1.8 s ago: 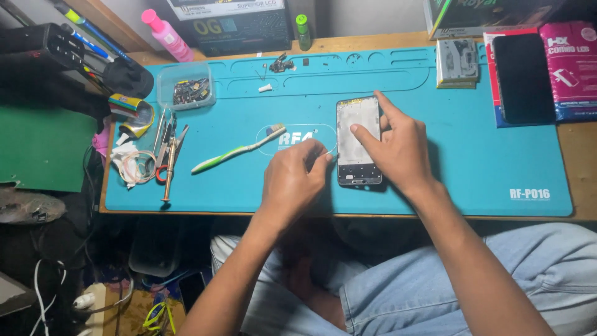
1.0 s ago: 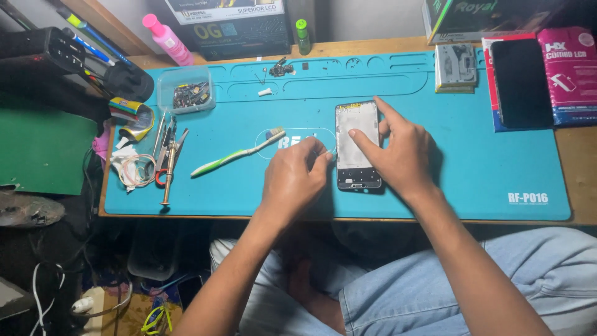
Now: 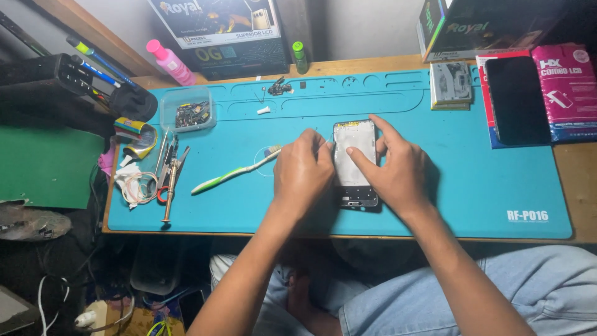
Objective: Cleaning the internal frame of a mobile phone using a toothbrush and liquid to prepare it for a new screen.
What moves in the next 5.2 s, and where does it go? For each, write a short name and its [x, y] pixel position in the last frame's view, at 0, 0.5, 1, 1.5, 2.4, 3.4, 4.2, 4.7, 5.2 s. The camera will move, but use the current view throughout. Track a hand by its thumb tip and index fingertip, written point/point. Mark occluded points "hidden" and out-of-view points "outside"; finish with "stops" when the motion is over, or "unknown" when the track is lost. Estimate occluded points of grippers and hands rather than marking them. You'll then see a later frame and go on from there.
left hand: [328, 146]/[322, 154] [323, 140]/[322, 150] [327, 130]/[325, 139] [326, 130]/[326, 141] [324, 137]/[322, 146] [324, 131]/[322, 141] [326, 139]/[322, 150] [323, 144]/[320, 152] [324, 130]/[322, 138]

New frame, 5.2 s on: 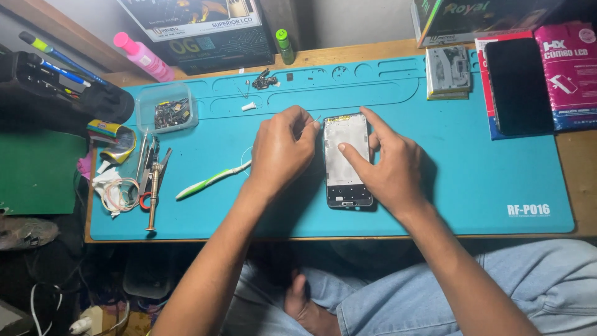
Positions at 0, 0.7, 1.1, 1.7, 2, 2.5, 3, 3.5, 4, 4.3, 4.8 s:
curved metal tweezers: hidden hidden hidden [300, 120] [299, 122] [300, 124] [298, 126] [300, 127] [294, 129] stops
left hand: [313, 126]/[311, 135] [315, 143]/[311, 153] [311, 128]/[308, 138] [306, 122]/[308, 127] [307, 124]/[307, 130] [309, 128]/[310, 135] [308, 127]/[308, 135] [307, 124]/[308, 132] [306, 126]/[306, 132] [308, 133]/[309, 136] [310, 126]/[310, 133]

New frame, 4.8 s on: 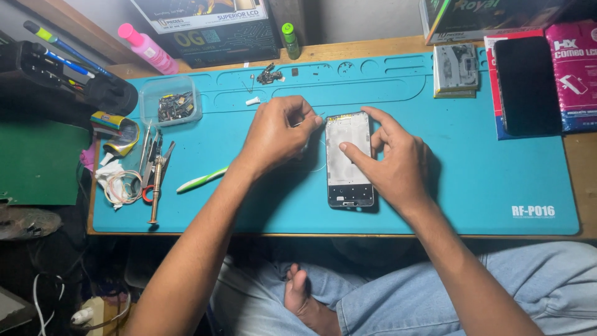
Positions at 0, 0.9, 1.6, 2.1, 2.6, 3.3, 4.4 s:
curved metal tweezers: [299, 123] [301, 122] [302, 124] [303, 123] [303, 127] hidden [255, 184]
left hand: [315, 122]/[315, 130] [314, 126]/[316, 128] [314, 131]/[316, 135] [315, 127]/[316, 131] [314, 129]/[315, 133] [322, 177]/[318, 174] [267, 179]/[258, 195]

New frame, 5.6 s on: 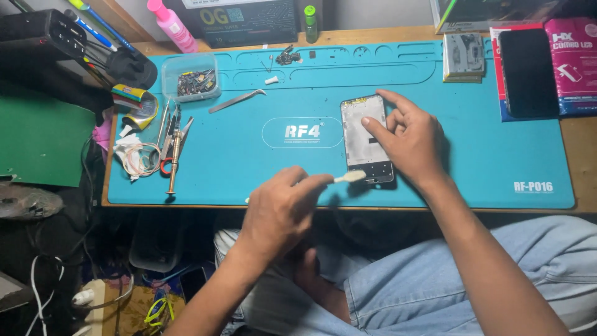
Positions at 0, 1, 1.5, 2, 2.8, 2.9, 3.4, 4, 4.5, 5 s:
phone frame with silver plate: [367, 139] [387, 152] [384, 146] [389, 142] [373, 174] [384, 160] [381, 171] [392, 174] [394, 169] [386, 170]
green and white toothbrush: [303, 188] [324, 193] [326, 200] [333, 196] [293, 163] [297, 170] [295, 171] [301, 167] [303, 171] [288, 160]
left hand: [314, 193]/[328, 183] [327, 200]/[351, 188] [336, 217]/[351, 202] [337, 206]/[359, 193] [295, 161]/[314, 143] [303, 176]/[320, 154] [302, 175]/[323, 158] [301, 172]/[322, 151] [305, 182]/[323, 156] [296, 170]/[311, 144]
right hand: [368, 120]/[377, 95] [383, 126]/[379, 93] [381, 122]/[378, 89] [385, 118]/[385, 86] [364, 145]/[359, 114] [379, 132]/[378, 98] [375, 143]/[372, 109] [381, 144]/[377, 114] [388, 140]/[383, 107] [382, 143]/[378, 109]

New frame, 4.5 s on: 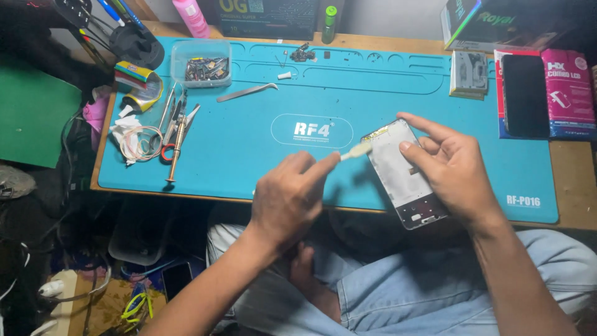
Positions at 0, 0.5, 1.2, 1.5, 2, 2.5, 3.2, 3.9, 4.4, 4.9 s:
phone frame with silver plate: [403, 174] [396, 175] [425, 146] [445, 146] [390, 169] [400, 177] [414, 162] [406, 154] [425, 149] [413, 145]
green and white toothbrush: [315, 168] [301, 156] [352, 201] [365, 219] [344, 157] [323, 144] [248, 132] [230, 129] stops
curved metal tweezers: [247, 91] [247, 91] [247, 91] [247, 91] [247, 91] [247, 91] [247, 91] [254, 89] [311, 144] [307, 143]
left hand: [314, 180]/[336, 155] [306, 167]/[325, 142] [348, 224]/[370, 185] [352, 242]/[382, 205] [341, 168]/[360, 136] [320, 159]/[336, 135] [260, 135]/[262, 122] [249, 98]/[246, 91] [311, 148]/[314, 142] [309, 144]/[311, 137]
right hand: [401, 145]/[397, 113] [395, 148]/[392, 115] [487, 123]/[430, 106] [517, 131]/[456, 106] [424, 117]/[381, 118] [429, 131]/[381, 140] [431, 113]/[397, 123] [405, 131]/[421, 110] [434, 122]/[444, 101] [420, 119]/[430, 96]

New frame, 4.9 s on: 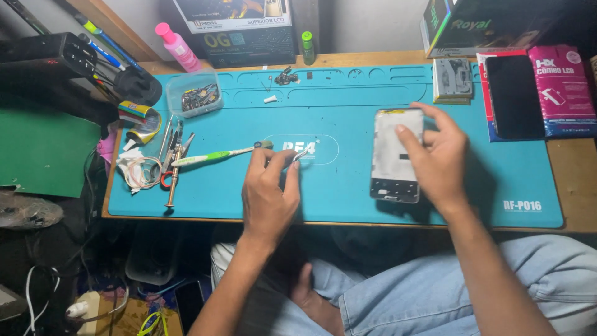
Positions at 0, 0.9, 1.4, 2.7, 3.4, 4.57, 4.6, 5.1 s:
phone frame with silver plate: [397, 155] [470, 137] [478, 138] [473, 137] [474, 136] [474, 136] [474, 135] [480, 136]
curved metal tweezers: [291, 162] [258, 161] stops
left hand: [293, 163]/[295, 156] [327, 134]/[299, 101] [374, 179]/[359, 129] [398, 215]/[390, 151] [387, 235]/[369, 169] [396, 253]/[377, 201] [391, 243]/[362, 190] [434, 280]/[451, 252]
right hand: [401, 130]/[409, 106] [494, 119]/[514, 101] [507, 119]/[526, 105] [506, 121]/[528, 107] [508, 120]/[529, 106] [506, 120]/[530, 106] [505, 120]/[530, 105] [513, 121]/[537, 108]

